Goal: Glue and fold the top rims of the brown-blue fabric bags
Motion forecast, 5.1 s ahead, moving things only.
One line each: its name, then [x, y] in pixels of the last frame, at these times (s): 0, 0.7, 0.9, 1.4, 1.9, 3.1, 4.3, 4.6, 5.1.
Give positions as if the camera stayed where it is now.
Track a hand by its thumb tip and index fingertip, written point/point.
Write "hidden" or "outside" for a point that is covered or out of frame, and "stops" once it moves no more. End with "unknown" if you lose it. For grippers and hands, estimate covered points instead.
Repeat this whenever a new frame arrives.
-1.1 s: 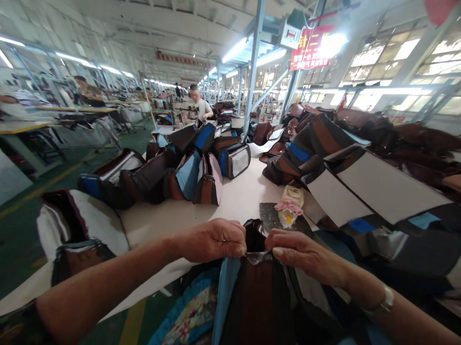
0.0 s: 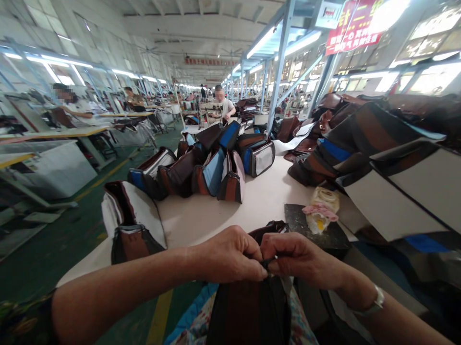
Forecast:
brown-striped fabric bag with light blue lining: [252, 297] [252, 289] [252, 289] [255, 294] [254, 297] [257, 283] [261, 291] [260, 289] [257, 288]
left hand: [266, 279]/[251, 278] [255, 270]/[250, 274] [267, 259]/[246, 268] [269, 282]/[245, 281] [257, 275]/[237, 281] [272, 235]/[268, 234] [281, 285]/[279, 278] [266, 277]/[275, 276] [261, 265]/[274, 274]
right hand: [270, 271]/[274, 273] [274, 266]/[272, 268] [277, 272]/[265, 278] [267, 272]/[280, 286] [261, 270]/[281, 285] [262, 254]/[270, 259] [282, 288]/[286, 275] [281, 277]/[284, 279] [283, 272]/[284, 279]

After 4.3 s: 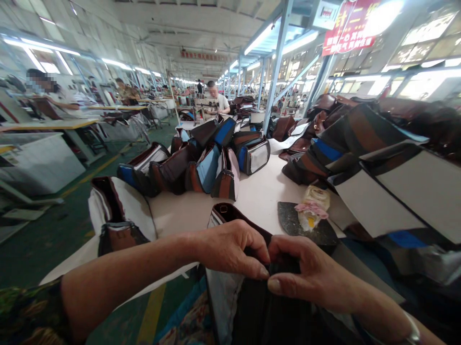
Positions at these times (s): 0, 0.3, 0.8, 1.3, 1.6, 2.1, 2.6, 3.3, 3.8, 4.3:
brown-striped fabric bag with light blue lining: [249, 287] [248, 286] [246, 285] [244, 293] [259, 296] [265, 301] [225, 302] [223, 304] [227, 301] [228, 299]
left hand: [268, 281]/[267, 274] [255, 274]/[263, 272] [251, 262]/[263, 270] [273, 287]/[256, 293] [260, 294]/[265, 302] [261, 280]/[262, 290] [227, 270]/[245, 263] [239, 290]/[241, 283] [244, 283]/[243, 281] [239, 282]/[244, 282]
right hand: [269, 284]/[274, 271] [270, 273]/[272, 276] [272, 268]/[272, 275] [280, 291]/[272, 300] [287, 269]/[287, 283] [291, 290]/[290, 292] [256, 283]/[268, 283] [256, 282]/[259, 277] [258, 278]/[260, 276] [259, 274]/[261, 273]

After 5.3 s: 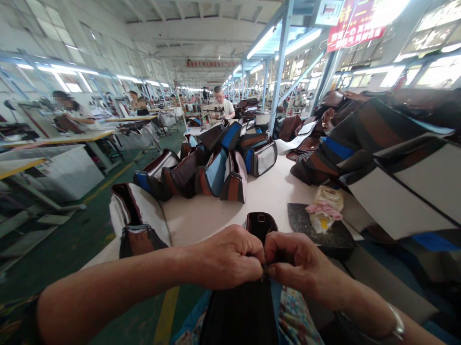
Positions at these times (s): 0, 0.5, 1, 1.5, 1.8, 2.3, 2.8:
brown-striped fabric bag with light blue lining: [245, 295] [249, 291] [257, 289] [245, 291] [242, 300] [246, 301] [251, 299]
left hand: [253, 275]/[257, 280] [257, 272]/[250, 276] [250, 279]/[249, 282] [244, 268]/[239, 279] [250, 272]/[253, 274] [272, 283]/[246, 291] [273, 285]/[244, 285]
right hand: [271, 277]/[273, 274] [268, 268]/[270, 273] [263, 268]/[260, 274] [268, 270]/[266, 274] [274, 281]/[261, 282] [286, 295]/[270, 294] [271, 278]/[288, 291]

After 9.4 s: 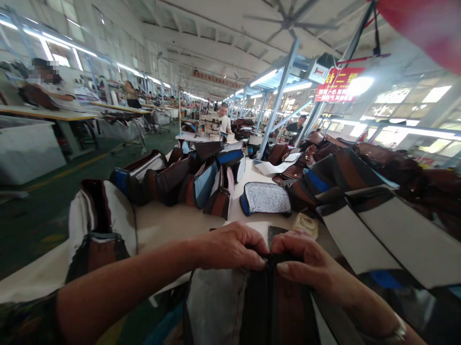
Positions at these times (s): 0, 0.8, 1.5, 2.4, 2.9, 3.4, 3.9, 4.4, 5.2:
fabric bag with brown and blue striped ends: [252, 297] [251, 292] [246, 299] [258, 294] [201, 307] [205, 306] [208, 304] [210, 299] [214, 307]
left hand: [264, 270]/[266, 265] [259, 259]/[261, 262] [272, 262]/[250, 273] [245, 250]/[244, 251] [223, 279]/[222, 272] [226, 283]/[226, 275] [228, 279]/[227, 272] [221, 263]/[216, 269] [237, 268]/[214, 273]
right hand: [277, 268]/[278, 267] [267, 256]/[269, 260] [279, 276]/[265, 276] [264, 237]/[263, 249] [232, 274]/[238, 270] [232, 273]/[234, 268] [236, 273]/[237, 270] [235, 263]/[238, 264] [244, 257]/[241, 269]

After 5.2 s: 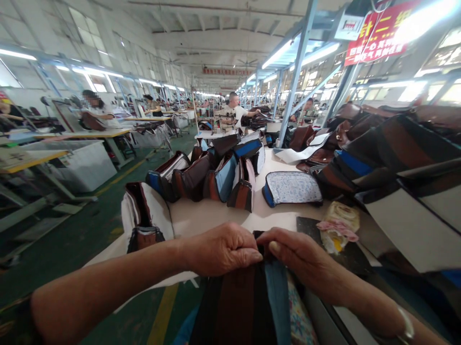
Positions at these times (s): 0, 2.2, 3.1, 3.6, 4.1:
fabric bag with brown and blue striped ends: [243, 299] [214, 265] [240, 301] [246, 299] [246, 301]
left hand: [264, 261]/[241, 265] [221, 203]/[236, 231] [264, 279]/[258, 271] [263, 275]/[260, 269] [269, 277]/[263, 269]

